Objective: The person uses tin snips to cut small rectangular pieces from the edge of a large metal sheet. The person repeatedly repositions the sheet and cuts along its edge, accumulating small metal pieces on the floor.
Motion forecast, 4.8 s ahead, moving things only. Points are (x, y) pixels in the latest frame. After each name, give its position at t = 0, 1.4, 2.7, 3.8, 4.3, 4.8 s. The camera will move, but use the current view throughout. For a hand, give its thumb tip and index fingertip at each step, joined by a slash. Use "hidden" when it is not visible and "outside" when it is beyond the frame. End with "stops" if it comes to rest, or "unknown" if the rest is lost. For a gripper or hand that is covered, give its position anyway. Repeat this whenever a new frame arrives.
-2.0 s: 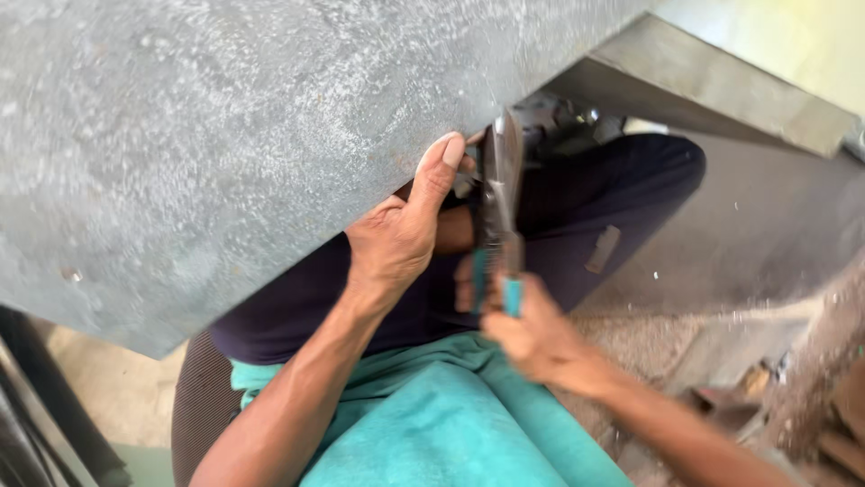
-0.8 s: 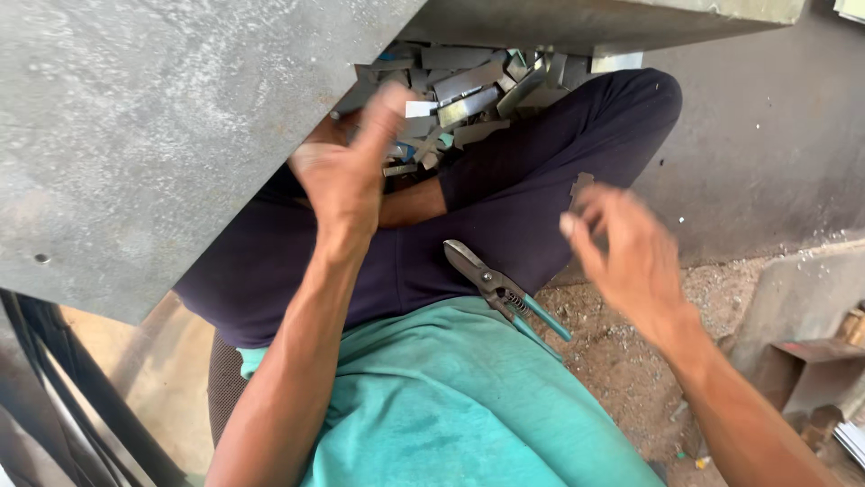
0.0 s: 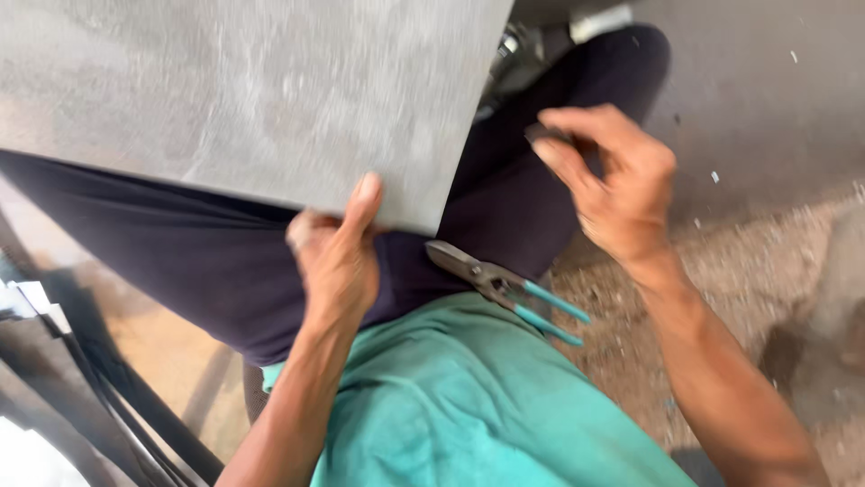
teal-handled tin snips: (497, 285) (497, 285) (495, 285) (581, 229) (525, 306) (420, 250)
large mottled galvanized sheet: (257, 88) (290, 64) (372, 69) (469, 79) (319, 165) (290, 125)
small dark notched metal template: (547, 135) hidden (549, 213) stops
left hand: (363, 192)/(364, 195) (433, 142)/(437, 148) (393, 152)/(388, 158) (577, 150)/(581, 153) (228, 188)/(239, 200) (292, 253)/(301, 254)
right hand: (547, 154)/(555, 127) (496, 181)/(486, 168) (544, 329)/(550, 298) (578, 294)/(563, 287) (542, 338)/(524, 315) (474, 310)/(432, 274)

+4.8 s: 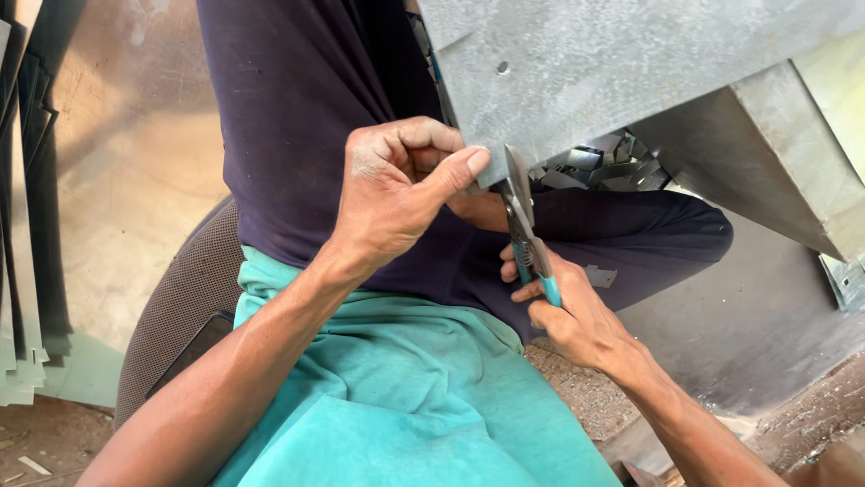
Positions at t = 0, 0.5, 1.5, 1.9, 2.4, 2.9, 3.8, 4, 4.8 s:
teal-handled tin snips: (526, 233) (535, 233) (539, 204) (544, 292) (532, 201) (482, 140) (590, 225) (593, 230) (596, 197)
large mottled galvanized sheet: (608, 54) (598, 45) (595, 1) (556, 18) outside outside outside outside outside
left hand: (473, 157)/(469, 163) (480, 163)/(471, 178) (511, 184)/(501, 165) (480, 135)/(462, 148) (340, 102)/(346, 93) (300, 113)/(309, 85) (620, 119)/(608, 117) (713, 128)/(703, 131) (666, 136)/(653, 141)
right hand: (540, 312)/(507, 258) (544, 293)/(533, 283) (573, 266)/(563, 260) (533, 332)/(527, 329) (565, 277)/(535, 235) (529, 215)/(496, 185) (558, 289)/(541, 241) (570, 281)/(564, 225) (560, 236)/(549, 223)

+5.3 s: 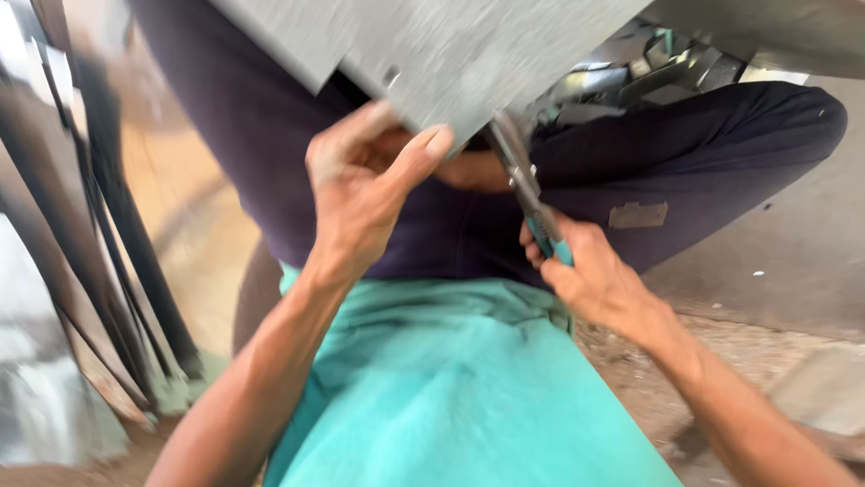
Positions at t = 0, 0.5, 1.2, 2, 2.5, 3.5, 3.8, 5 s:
teal-handled tin snips: (528, 193) (538, 199) (530, 340) stops
large mottled galvanized sheet: (446, 41) (460, 61) outside outside hidden hidden hidden hidden
large smooth shiny metal sheet: hidden hidden (817, 32) (817, 32) (817, 32) outside (752, 94) (718, 169)
small dark notched metal template: (638, 215) (638, 215) hidden hidden (601, 338) (720, 359) (720, 359) hidden
left hand: (445, 157)/(433, 158) (438, 149)/(433, 151) (401, 263)/(395, 203) (667, 196)/(638, 218) (642, 237)/(601, 241) (676, 201)/(798, 77) (531, 156)/(638, 141) (747, 281)/(841, 287)
right hand: (549, 284)/(536, 267) (553, 263)/(539, 250) (543, 275)/(544, 243) (826, 369)/(780, 334) (632, 348)/(617, 331) outside outside (801, 349)/(821, 335)

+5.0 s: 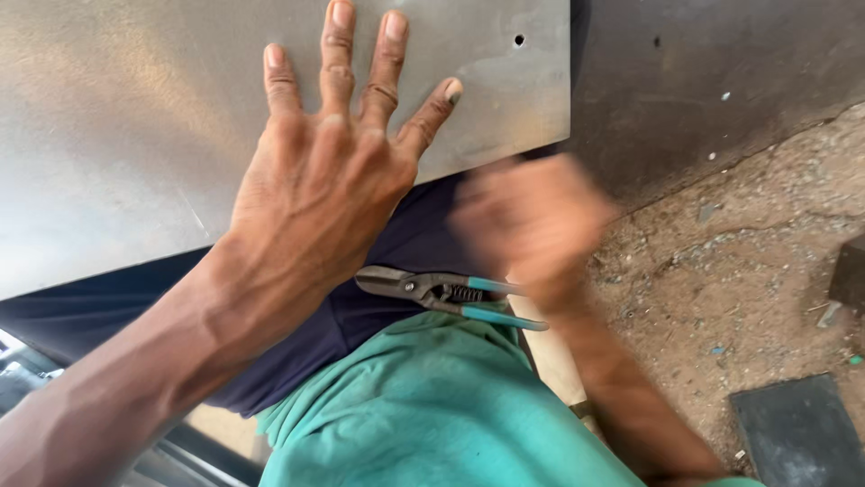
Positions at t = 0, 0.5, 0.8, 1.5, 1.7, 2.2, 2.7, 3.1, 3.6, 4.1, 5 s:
teal-handled tin snips: (441, 292) (441, 292) (441, 292) (441, 292) (441, 292) (441, 292) (439, 259) (479, 264) (384, 253) (403, 224) (409, 210)
large smooth shiny metal sheet: (216, 101) (208, 119) (211, 129) (217, 137) (205, 134) (223, 140) (338, 87) (172, 242) (164, 268) (154, 268) (178, 137)
small dark notched metal template: hidden (585, 141) (535, 133) (520, 150) (447, 171) (505, 187) (474, 168) stops
left hand: (367, 151)/(449, 70) (346, 149)/(418, 88) (345, 154)/(414, 89) (356, 150)/(425, 69) (370, 146)/(446, 46) (373, 181)/(422, 112) (313, 176)/(326, 193) (115, 367)/(106, 341) (251, 354)/(269, 334) (190, 345)/(214, 336) (295, 149)/(302, 133)
right hand: (452, 173)/(460, 140) (596, 171)/(580, 136) (542, 153)/(549, 136) (476, 153)/(486, 139) (439, 174)/(448, 145) (519, 173)/(530, 154) (499, 304)/(492, 276) (521, 315)/(509, 301) (450, 311)/(421, 268) (471, 259)/(477, 248) (397, 313)/(369, 253)

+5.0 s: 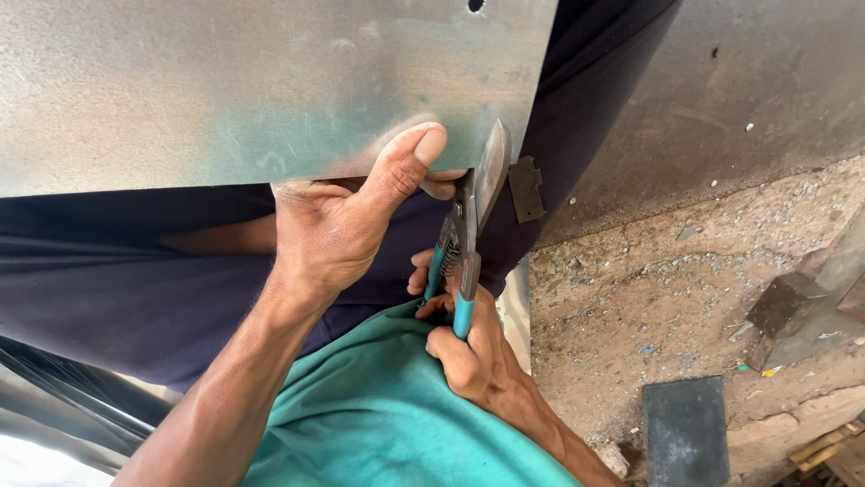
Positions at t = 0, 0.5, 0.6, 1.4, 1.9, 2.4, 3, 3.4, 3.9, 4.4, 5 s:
teal-handled tin snips: (468, 230) (455, 227) (454, 238) (501, 213) (552, 213) (577, 179) (571, 292) (525, 269) (478, 253) (437, 244) (535, 245)
large smooth shiny metal sheet: (264, 81) (250, 91) (244, 106) (255, 75) outside (474, 13) (327, 94) (338, 151) (333, 165) (320, 157) (342, 122)
curved shiny offcut strip: hidden hidden hidden (552, 139) hidden hidden (756, 93) (439, 215) (405, 225) (400, 214) (485, 160)
left hand: (424, 157)/(428, 134) (418, 171)/(413, 156) (414, 183)/(413, 163) (429, 224)/(433, 212) (589, 107)/(569, 81) (645, 101)/(616, 77) (517, 168)/(506, 161) (382, 268)/(347, 231) (370, 256)/(327, 214) (376, 261)/(353, 226) (433, 232)/(408, 180)
right hand: (442, 347)/(420, 269) (425, 314)/(410, 290) (431, 319)/(415, 290) (455, 264)/(455, 263) (500, 308)/(476, 242) (514, 272)/(500, 249) (548, 363)/(516, 322) (605, 319)/(565, 265) (577, 277)/(548, 240) (545, 262)/(542, 248) (570, 303)/(567, 300)

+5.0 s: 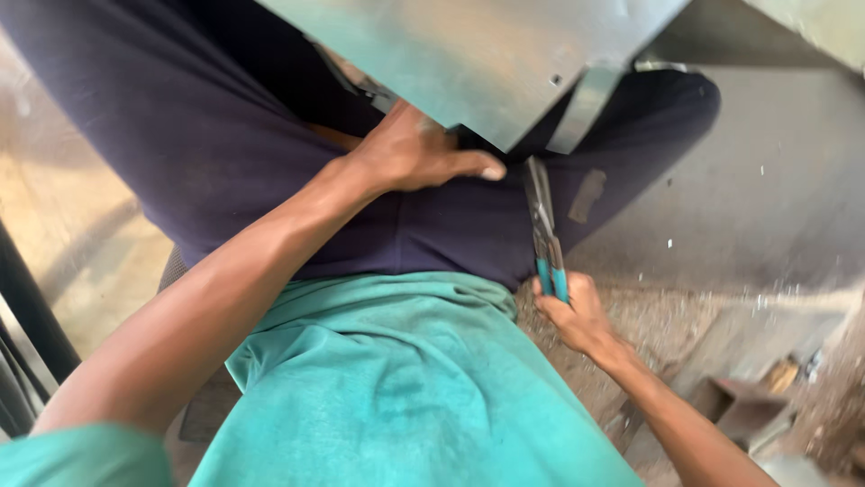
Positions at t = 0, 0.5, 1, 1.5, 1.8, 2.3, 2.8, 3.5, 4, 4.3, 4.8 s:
teal-handled tin snips: (545, 233) (547, 252) (567, 217) (584, 205) (587, 213) (561, 194) (554, 172) (541, 147) (568, 179) (583, 230) (591, 254)
large smooth shiny metal sheet: (473, 47) (398, 46) outside (558, 4) outside (489, 6) (487, 17) outside outside outside (351, 21)
left hand: (503, 166)/(492, 122) (517, 173)/(494, 147) (602, 81)/(599, 81) (645, 112)/(639, 108) outside/(606, 4) (487, 64)/(489, 73) (503, 66)/(500, 61) (596, 74)/(583, 65) (575, 55)/(560, 51) (424, 68)/(411, 16) (88, 82)/(116, 72)
right hand: (546, 303)/(541, 303) (529, 301)/(524, 299) (540, 290)/(519, 255) (548, 271)/(533, 253) (550, 280)/(536, 263) (567, 281)/(544, 252) (573, 246)/(558, 235) (477, 237)/(476, 217) (552, 253)/(561, 243) (580, 293)/(557, 264) (555, 315)/(538, 300)

